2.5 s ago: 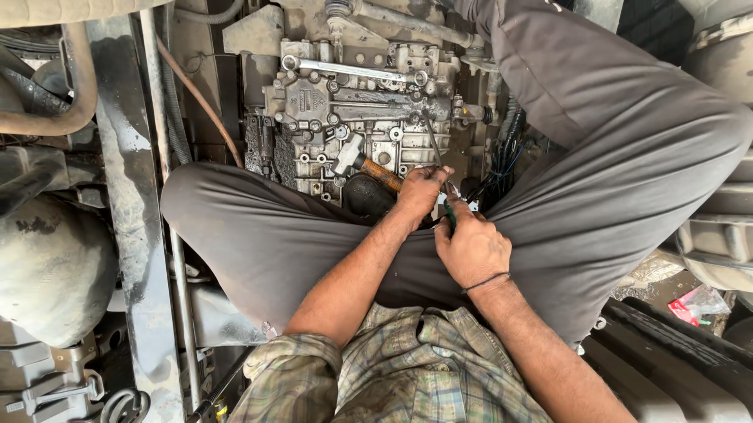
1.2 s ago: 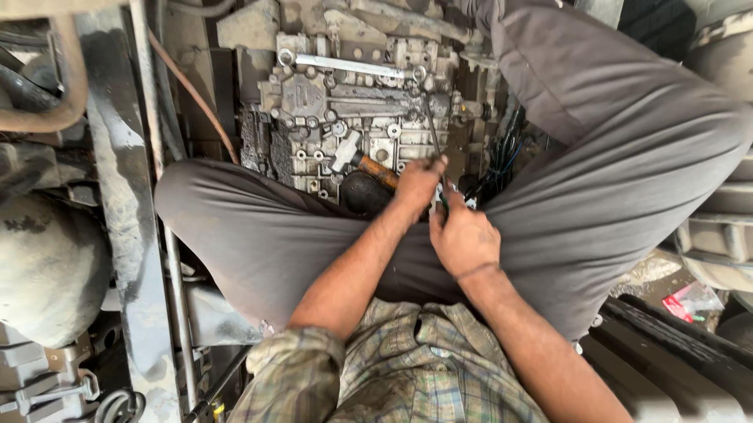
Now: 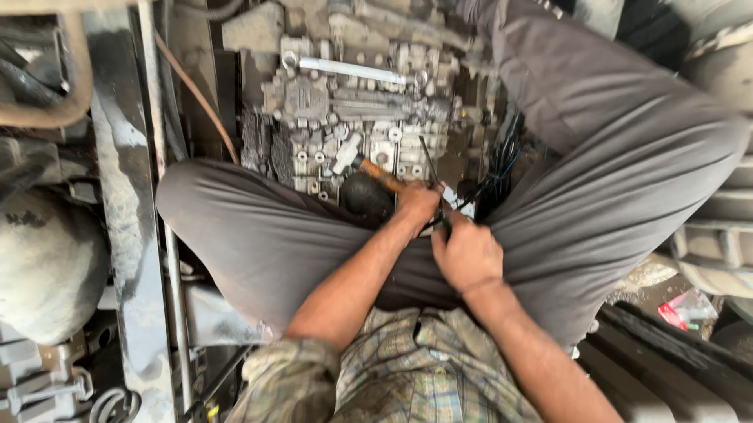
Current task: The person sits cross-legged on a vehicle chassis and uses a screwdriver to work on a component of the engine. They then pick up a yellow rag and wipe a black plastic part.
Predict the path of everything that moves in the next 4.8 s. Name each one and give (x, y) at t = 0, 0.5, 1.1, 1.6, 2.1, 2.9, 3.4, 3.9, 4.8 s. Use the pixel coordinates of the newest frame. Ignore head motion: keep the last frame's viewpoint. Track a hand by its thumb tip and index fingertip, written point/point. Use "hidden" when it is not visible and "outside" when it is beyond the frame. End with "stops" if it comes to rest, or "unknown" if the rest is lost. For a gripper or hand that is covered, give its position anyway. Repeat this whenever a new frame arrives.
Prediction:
green-handled screwdriver: (439, 194) (442, 189) (445, 173) (437, 182) (452, 170) (454, 197) (446, 209) (455, 201) (431, 181)
left hand: (442, 180)/(436, 189) (446, 176)/(444, 188) (446, 162)/(447, 177) (430, 164)/(440, 166) (445, 152)/(455, 162) (445, 159)/(453, 172) (404, 132)/(423, 133) (407, 148)/(407, 144) (422, 134)/(437, 140)
right hand: (438, 227)/(446, 212) (444, 227)/(451, 211) (440, 203)/(446, 187) (442, 215)/(441, 196) (465, 197)/(472, 180) (468, 212)/(455, 195) (470, 244)/(454, 235) (486, 241)/(470, 233) (439, 194)/(417, 189)

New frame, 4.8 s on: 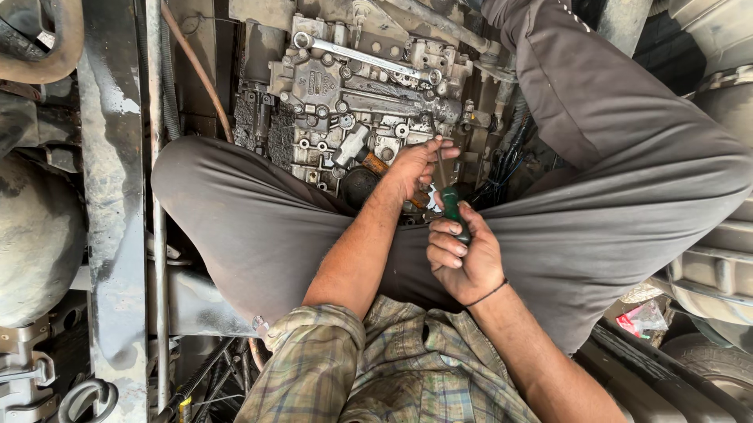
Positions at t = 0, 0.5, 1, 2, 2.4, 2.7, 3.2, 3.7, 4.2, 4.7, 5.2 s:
green-handled screwdriver: (446, 188) (425, 200) (443, 185) (477, 211) (458, 229) (480, 180) (479, 172) (475, 203) (472, 171) (487, 161) (487, 162)
left hand: (437, 137)/(450, 145) (424, 150)/(434, 156) (437, 143)/(447, 150) (435, 151)/(450, 155) (406, 144)/(414, 144) (439, 139)/(450, 137) (451, 138)/(464, 141) (452, 159)/(462, 164) (456, 133)/(458, 140) (463, 123)/(474, 129) (463, 153)/(459, 164)
right hand: (462, 205)/(439, 198) (424, 226)/(419, 232) (472, 202)/(458, 196) (501, 243)/(466, 234) (491, 265)/(474, 247) (499, 226)/(504, 201) (486, 219)/(484, 197) (488, 227)/(485, 201) (496, 195)/(496, 183) (494, 180)/(499, 166) (494, 173)/(501, 159)

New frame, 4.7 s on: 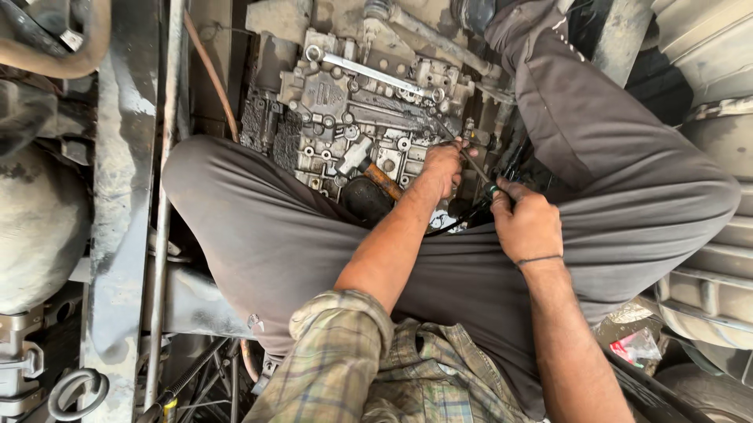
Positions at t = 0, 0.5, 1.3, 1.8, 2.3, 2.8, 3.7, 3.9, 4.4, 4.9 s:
green-handled screwdriver: (480, 174) (479, 172) (494, 286) (439, 317) (499, 277) (498, 147) (450, 141) (469, 126) (450, 146) (485, 130)
left hand: (459, 138)/(468, 144) (458, 166)/(454, 177) (301, 227)/(300, 194) (296, 231)/(314, 219) (311, 192)/(325, 187) (343, 174)/(351, 164) (407, 174)/(412, 175) stops
right hand: (486, 190)/(490, 178) (486, 182)/(492, 170) (566, 384)/(563, 334) outside/(507, 372) (506, 316)/(522, 261) (520, 172)/(519, 146) (479, 153)/(478, 137) (486, 150)/(488, 133) (481, 153)/(478, 138) (497, 148)/(495, 133)

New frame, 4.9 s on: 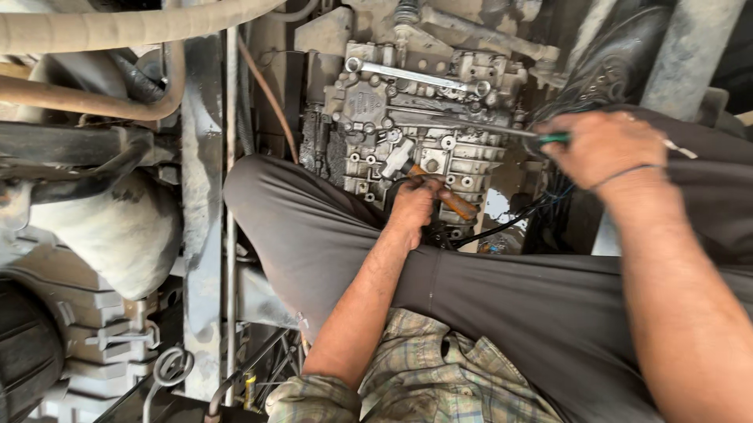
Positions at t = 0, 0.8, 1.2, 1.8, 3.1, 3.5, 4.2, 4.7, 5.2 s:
green-handled screwdriver: (518, 133) (514, 132) (540, 131) (544, 136) (537, 130) (528, 143) (548, 118) (527, 120) (483, 119)
right hand: (530, 152)/(531, 135) (546, 149)/(546, 127) (575, 149)/(578, 128) (574, 150)/(574, 130) (558, 153)/(556, 132) (565, 156)/(563, 135) (582, 144)/(585, 124) (567, 136)/(564, 116) (524, 139)/(516, 122)

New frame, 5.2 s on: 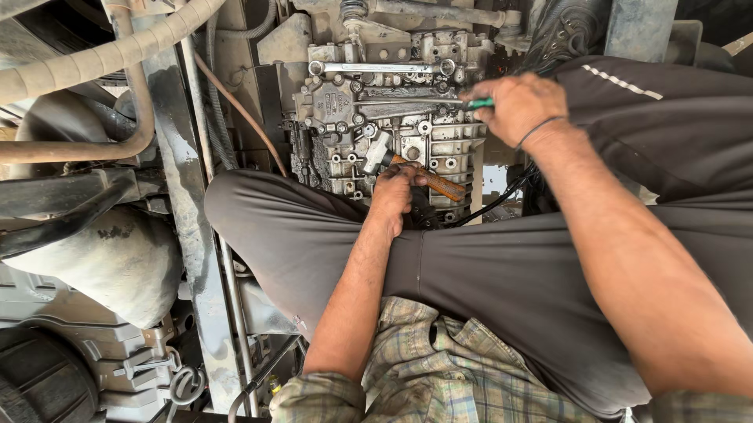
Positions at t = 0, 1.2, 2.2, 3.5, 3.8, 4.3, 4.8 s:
green-handled screwdriver: (441, 101) (458, 119) (318, 155) (293, 84) (80, 298) stops
left hand: (413, 168)/(419, 167) (415, 172)/(421, 172) (398, 175)/(399, 168) (394, 178)/(389, 169) (310, 177)/(318, 175) (248, 344)/(245, 330) (337, 320)/(346, 315)
right hand: (485, 112)/(475, 97) (502, 120)/(492, 99) (417, 162)/(411, 133) (387, 101)/(382, 89) (335, 190)/(318, 171) (219, 182)/(207, 191) (246, 349)/(253, 330)

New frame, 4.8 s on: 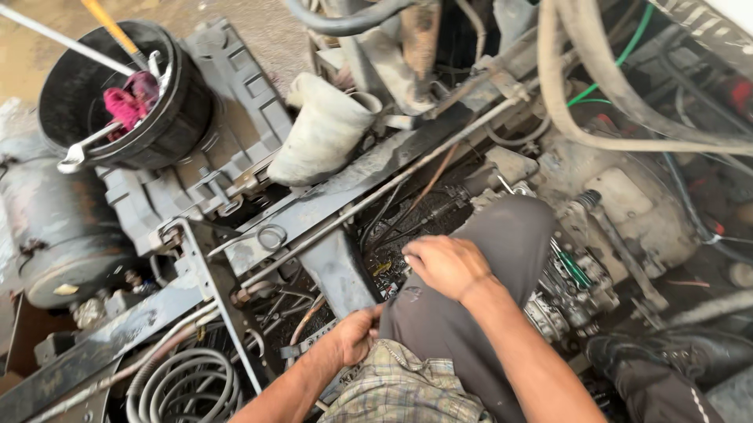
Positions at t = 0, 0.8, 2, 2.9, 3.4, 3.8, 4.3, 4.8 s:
yellow rag: hidden hidden (344, 254) (436, 298) (436, 298) (436, 298) (451, 324) (448, 319)
left hand: (392, 309)/(400, 313) (399, 330)/(406, 331) (315, 234)/(315, 213) (416, 221)/(447, 227) (299, 125)/(292, 127) (292, 147)/(276, 147) (285, 145)/(267, 138) (428, 318)/(434, 276)
right hand: (412, 268)/(413, 263) (427, 289)/(435, 283) (393, 285)/(389, 258) (440, 256)/(440, 231) (499, 232)/(503, 211) (464, 263)/(461, 246) (467, 326)/(464, 307) (497, 352)/(507, 352)

